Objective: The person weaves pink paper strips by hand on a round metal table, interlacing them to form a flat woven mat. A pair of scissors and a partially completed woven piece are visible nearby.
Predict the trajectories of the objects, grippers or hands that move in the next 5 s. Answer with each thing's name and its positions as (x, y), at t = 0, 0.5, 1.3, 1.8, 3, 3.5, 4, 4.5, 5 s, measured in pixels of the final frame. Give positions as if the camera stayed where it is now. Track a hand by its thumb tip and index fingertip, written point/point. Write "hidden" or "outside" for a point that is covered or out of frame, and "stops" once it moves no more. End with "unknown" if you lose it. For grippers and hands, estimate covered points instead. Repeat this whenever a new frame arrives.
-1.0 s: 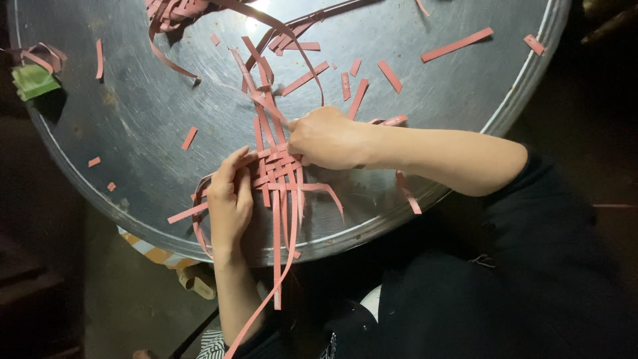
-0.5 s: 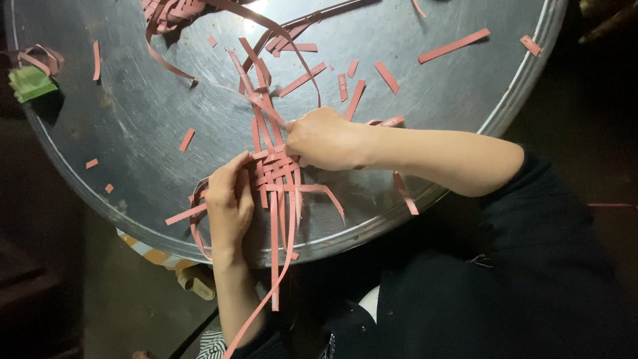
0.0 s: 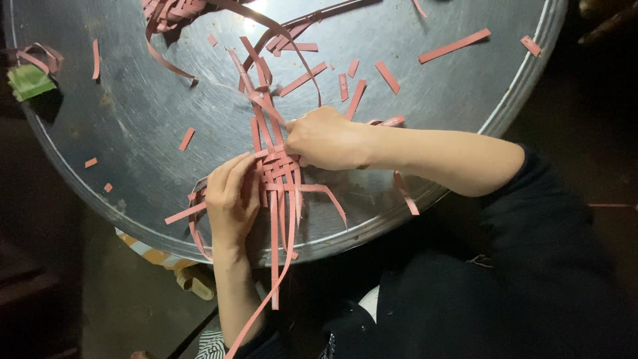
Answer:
pink paper strip weaving with long loose ends: (276, 169) (278, 165) (279, 165) (277, 166) (277, 166) (276, 166) (274, 167) (265, 171) (254, 185)
left hand: (256, 171)/(255, 156) (261, 172)/(258, 161) (263, 170)/(261, 156) (243, 170)/(246, 148) (242, 170)/(246, 149) (240, 173)/(246, 152) (271, 179)/(251, 158) (261, 182)/(245, 171) (214, 204)/(207, 199)
right hand: (306, 161)/(305, 154) (307, 145)/(291, 131) (304, 148)/(307, 147) (307, 147)/(311, 147) (309, 148)/(311, 147) (308, 147)/(311, 146) (302, 150)/(307, 152) (266, 139)/(245, 150) (267, 146)/(247, 158)

